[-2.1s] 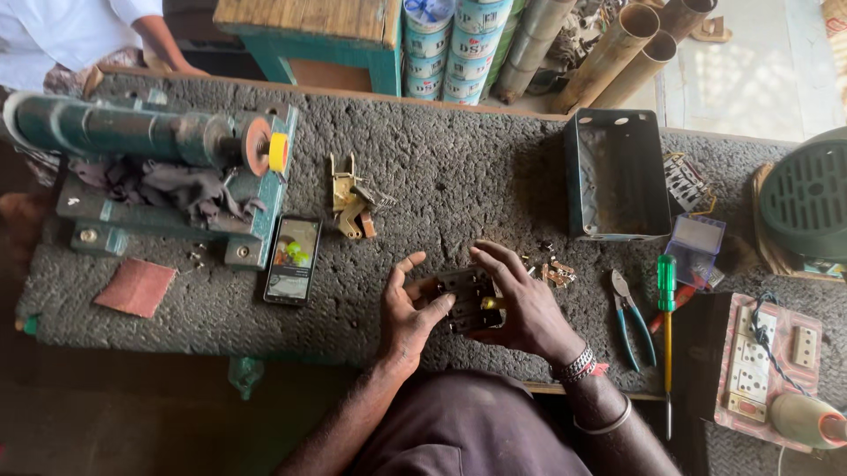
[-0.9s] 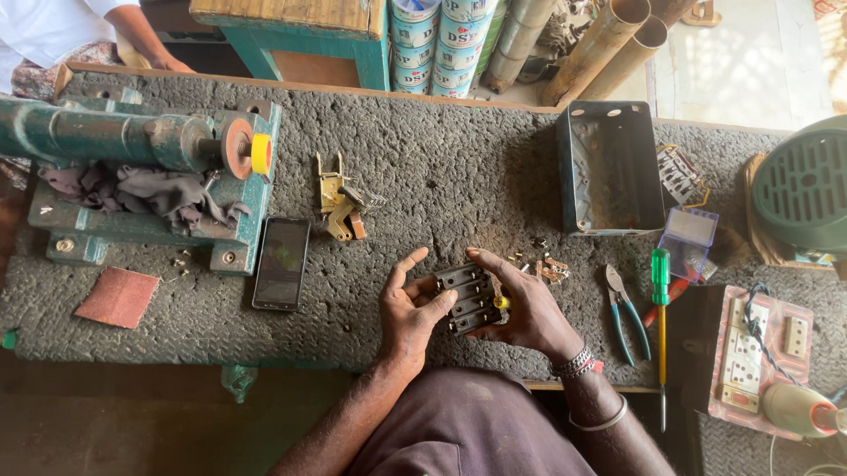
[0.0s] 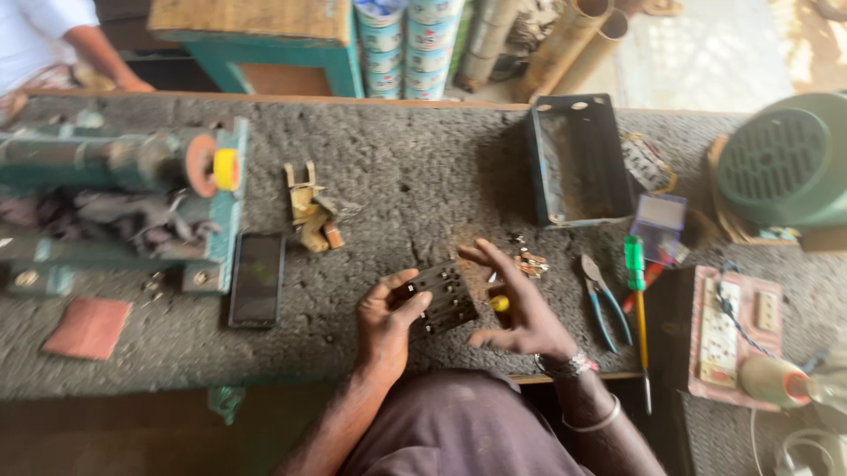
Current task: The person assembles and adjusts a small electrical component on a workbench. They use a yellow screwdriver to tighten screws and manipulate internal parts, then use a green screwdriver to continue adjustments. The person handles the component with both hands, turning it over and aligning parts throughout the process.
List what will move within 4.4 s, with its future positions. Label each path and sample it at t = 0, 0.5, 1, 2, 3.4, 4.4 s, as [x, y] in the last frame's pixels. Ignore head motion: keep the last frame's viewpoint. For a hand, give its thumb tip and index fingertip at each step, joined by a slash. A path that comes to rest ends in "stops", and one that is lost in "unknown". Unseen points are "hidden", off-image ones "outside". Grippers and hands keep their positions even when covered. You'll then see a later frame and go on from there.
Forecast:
small yellow screwdriver: [499, 304] [553, 282] [558, 284] [461, 258] [453, 256] [442, 259]
left hand: [425, 297]/[416, 274] [417, 289]/[408, 268] [423, 287]/[415, 265] [441, 283]/[432, 259] [433, 280]/[424, 258] [431, 281]/[423, 258]
right hand: [479, 327]/[482, 245] [541, 280]/[541, 274] [533, 282]/[538, 275] [446, 270]/[442, 262] [455, 257]/[456, 227] [444, 268]/[465, 240]

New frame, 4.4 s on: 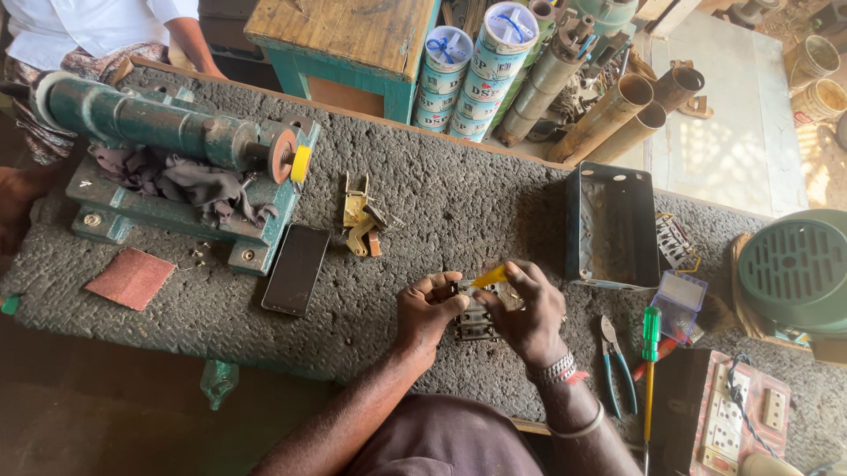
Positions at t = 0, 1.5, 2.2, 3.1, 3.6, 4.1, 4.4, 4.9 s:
right hand: [483, 289]/[514, 264] [476, 288]/[505, 273] [478, 285]/[508, 268] [481, 284]/[505, 271] [496, 280]/[525, 261] [488, 291]/[485, 268] [486, 283]/[481, 270] [493, 279]/[507, 257]

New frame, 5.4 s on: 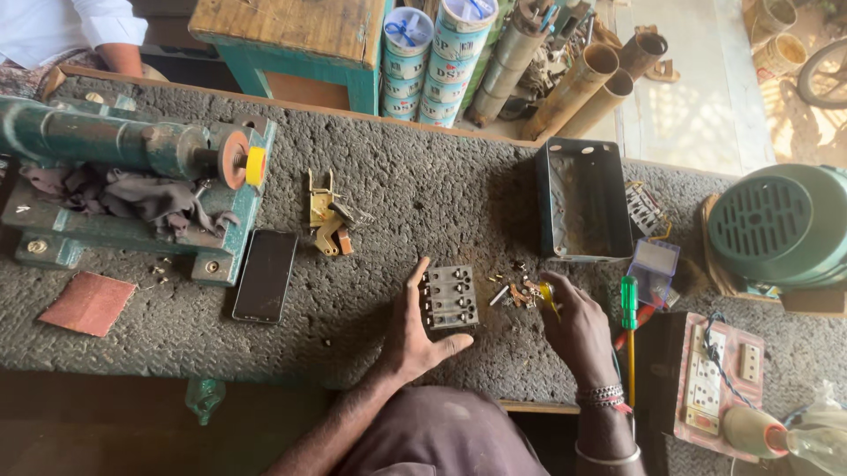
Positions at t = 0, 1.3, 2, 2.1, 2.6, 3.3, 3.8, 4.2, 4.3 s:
black switch block with brass plate: [450, 297] [458, 260] [454, 254] stops
small yellow screwdriver: [547, 294] [570, 314] stops
left hand: [469, 337]/[426, 261] [433, 257]/[429, 238] [430, 242]/[427, 248] [430, 241]/[427, 249] [428, 242]/[427, 231] [428, 242]/[421, 215] [430, 241]/[425, 217] [430, 241]/[430, 213] [430, 241]/[430, 213]
right hand: [540, 298]/[548, 268] [484, 250]/[488, 244] [480, 253]/[482, 244] [480, 253]/[482, 246] [484, 221]/[471, 219] stops

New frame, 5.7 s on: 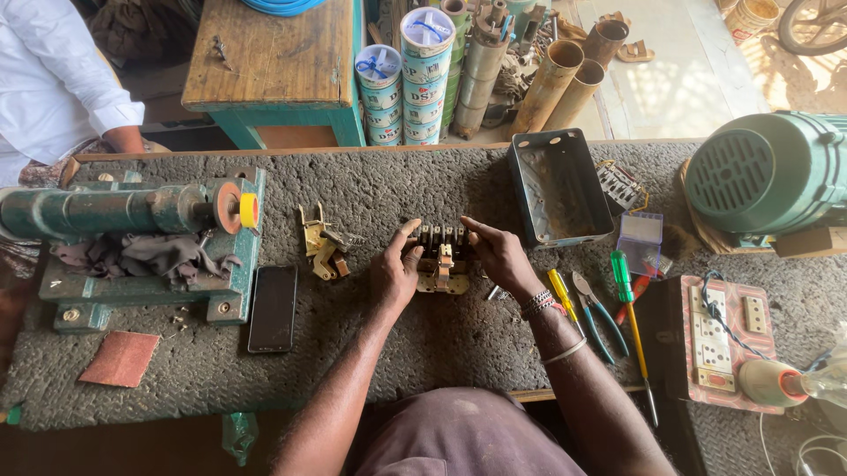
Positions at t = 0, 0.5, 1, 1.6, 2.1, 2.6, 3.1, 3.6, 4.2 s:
right hand: [469, 237]/[464, 216] [465, 243]/[453, 226] [464, 259]/[451, 230] [460, 265]/[454, 231] [459, 263]/[455, 234] [458, 263]/[454, 235] [462, 274]/[451, 229] [470, 252]/[462, 229] [466, 260]/[455, 222]

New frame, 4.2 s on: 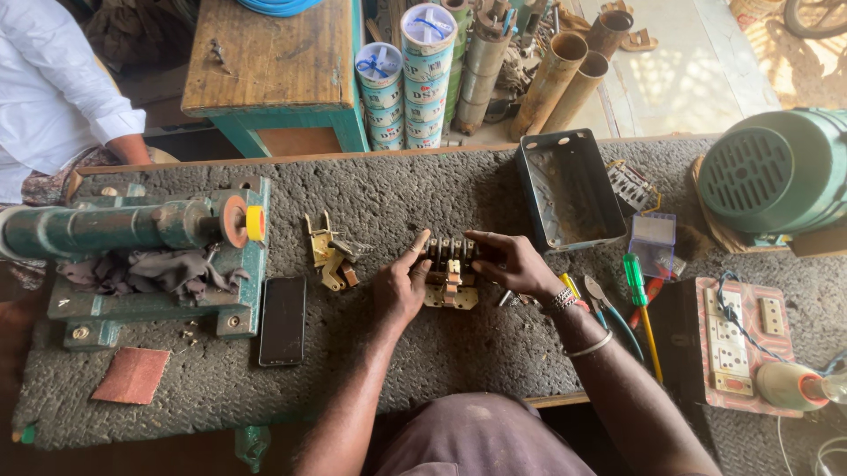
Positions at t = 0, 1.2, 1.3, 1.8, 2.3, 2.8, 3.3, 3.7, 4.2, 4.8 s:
black switch block with brass plate: [451, 270] [452, 263] [452, 263] [452, 264] [449, 265] [438, 259] [434, 263] [432, 264] [422, 255] [408, 250]
long green-handled screwdriver: [648, 331] [648, 331] [648, 331] [648, 331] [648, 331] [648, 331] [648, 331] [648, 331] [648, 331] [616, 262]
left hand: [427, 258]/[423, 231] [432, 241]/[426, 255] [431, 240]/[426, 255] [432, 243]/[428, 256] [437, 237]/[448, 228] [449, 296]/[449, 224] [432, 302]/[448, 233] [431, 303]/[447, 235] [400, 279]/[445, 232] [421, 277]/[404, 243]
right hand: [478, 268]/[466, 230] [471, 270]/[463, 225] [471, 269]/[464, 223] [471, 266]/[468, 225] [470, 282]/[474, 244] [450, 294]/[461, 264] [443, 295]/[446, 265] [443, 296]/[446, 267] [450, 294]/[457, 265] [608, 268]/[623, 252]

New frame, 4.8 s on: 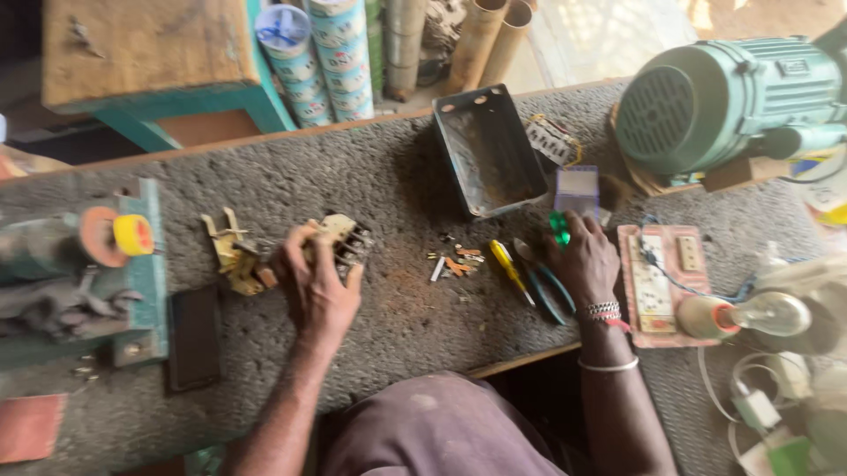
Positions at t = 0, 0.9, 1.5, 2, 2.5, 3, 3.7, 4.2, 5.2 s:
black switch block with brass plate: [344, 242] [345, 232] [345, 231] [349, 237] [353, 237] [354, 237] [350, 229] [351, 219] [350, 220]
long green-handled screwdriver: [561, 230] [459, 291] [424, 290] [435, 288] [432, 292] [442, 308] [434, 284] [426, 281] [427, 292]
left hand: [363, 268]/[338, 235] [363, 241]/[355, 232] [359, 246]/[349, 232] [361, 243]/[358, 234] [365, 246]/[362, 233] [365, 257]/[350, 242] [358, 243]/[348, 232] [362, 234]/[360, 222] [355, 248]/[341, 228]
right hand: [555, 235]/[569, 217] [499, 358]/[493, 320] [469, 346]/[456, 303] [483, 345]/[466, 308] [474, 344]/[465, 315] [486, 358]/[477, 328] [484, 326]/[465, 304] [471, 329]/[459, 304] [475, 340]/[463, 313]

